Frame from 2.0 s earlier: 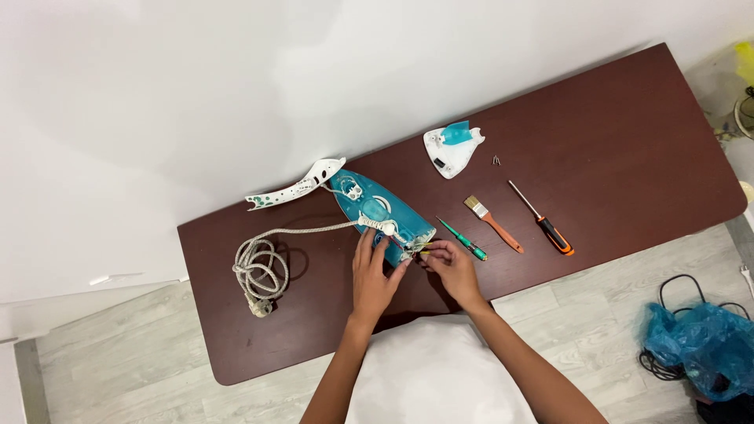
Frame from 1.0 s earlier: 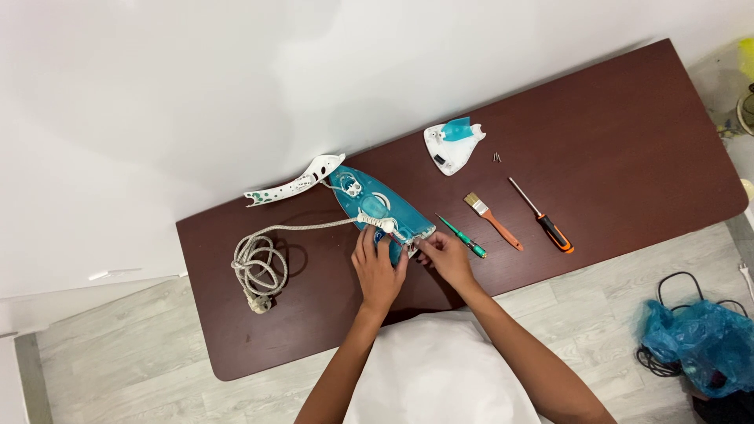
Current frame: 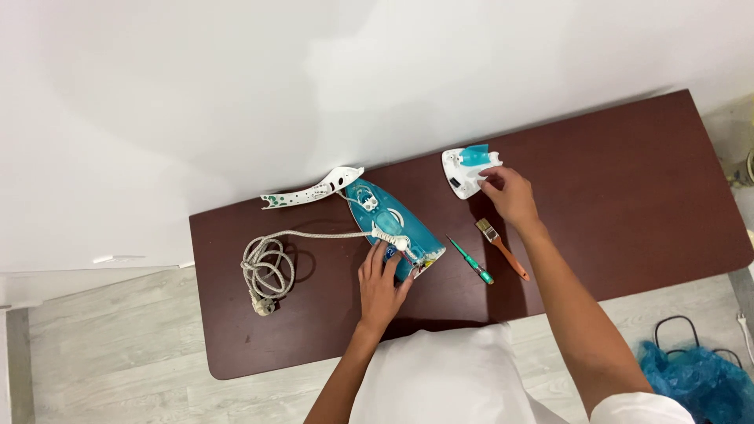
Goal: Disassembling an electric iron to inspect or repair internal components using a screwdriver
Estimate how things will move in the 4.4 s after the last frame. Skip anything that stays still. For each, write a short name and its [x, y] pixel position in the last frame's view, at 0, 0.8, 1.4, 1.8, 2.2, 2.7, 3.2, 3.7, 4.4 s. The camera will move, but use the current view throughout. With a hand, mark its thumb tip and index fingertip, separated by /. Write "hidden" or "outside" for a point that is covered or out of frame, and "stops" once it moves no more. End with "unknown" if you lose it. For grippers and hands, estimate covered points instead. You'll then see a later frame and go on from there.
teal iron body with cord: [394, 226] [384, 231] [392, 255] stops
small black plastic piece: [455, 183] [455, 183] [455, 183] [455, 183] [455, 183] [456, 182] [419, 179] [395, 229] [363, 294]
left hand: [414, 271]/[401, 255] [396, 281]/[394, 255] [349, 294]/[376, 274] [344, 264]/[374, 253] [332, 257]/[348, 242] [358, 232]/[374, 213] [374, 213]/[370, 193] [325, 237]/[323, 233] [367, 297]/[363, 288]
right hand: [479, 184]/[480, 174] [395, 231]/[402, 213] [415, 265]/[426, 245] [417, 257]/[404, 217] [417, 249]/[404, 223] [460, 188]/[458, 175] [421, 187]/[417, 173] [385, 234]/[376, 215] [399, 253]/[389, 225]

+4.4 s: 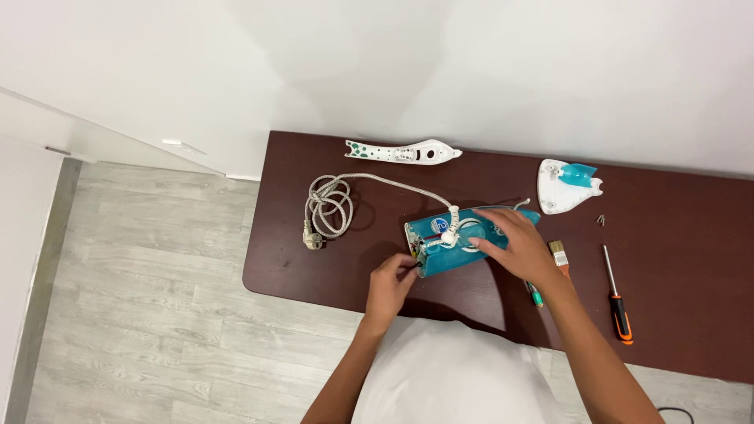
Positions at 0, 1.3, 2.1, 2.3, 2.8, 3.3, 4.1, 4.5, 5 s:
curved white iron handle: [403, 153] [403, 153] [403, 153] [403, 153] [402, 153] [407, 153] [529, 195] [573, 200] [553, 202]
left hand: [418, 270]/[417, 260] [408, 270]/[408, 258] [409, 266]/[406, 249] [401, 263]/[398, 249] [405, 163]/[409, 139] [413, 164]/[415, 142] [516, 218]/[543, 202] [476, 224]/[482, 209] [437, 236]/[442, 222]
right hand: [473, 241]/[472, 211] [473, 240]/[474, 210] [473, 242]/[474, 213] [472, 248]/[473, 211] [481, 253]/[478, 217] [472, 262]/[475, 222] [531, 216]/[519, 202] [586, 220]/[569, 211] [571, 223]/[553, 214]

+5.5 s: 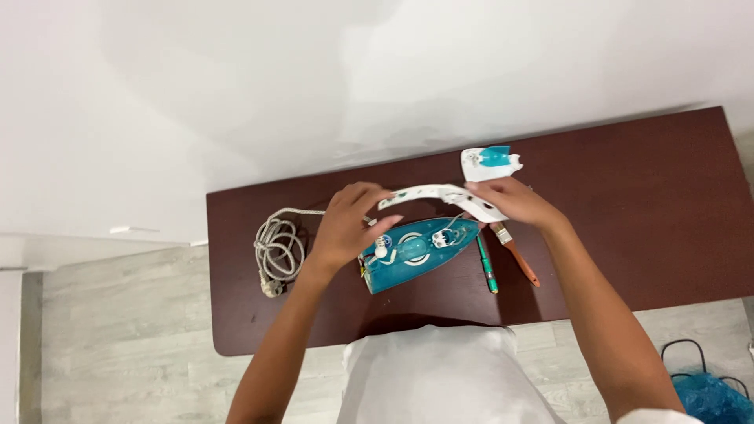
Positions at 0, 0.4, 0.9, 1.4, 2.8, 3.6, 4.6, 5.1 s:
curved white iron handle: [443, 193] [440, 192] [423, 188] [422, 184] [427, 192] [428, 189] [427, 200] [414, 199]
left hand: [396, 221]/[394, 195] [441, 203]/[440, 186] [430, 197]/[426, 191] [429, 193]/[423, 188] [431, 199]/[433, 190] [430, 196]/[434, 187] [455, 216]/[453, 200] [464, 214]/[464, 208]
right hand: [472, 184]/[468, 194] [447, 173]/[447, 182] [470, 209]/[474, 215] [452, 206]/[456, 212] [466, 203]/[466, 210] [470, 204]/[462, 205] [468, 214]/[473, 205] [467, 219]/[472, 207]

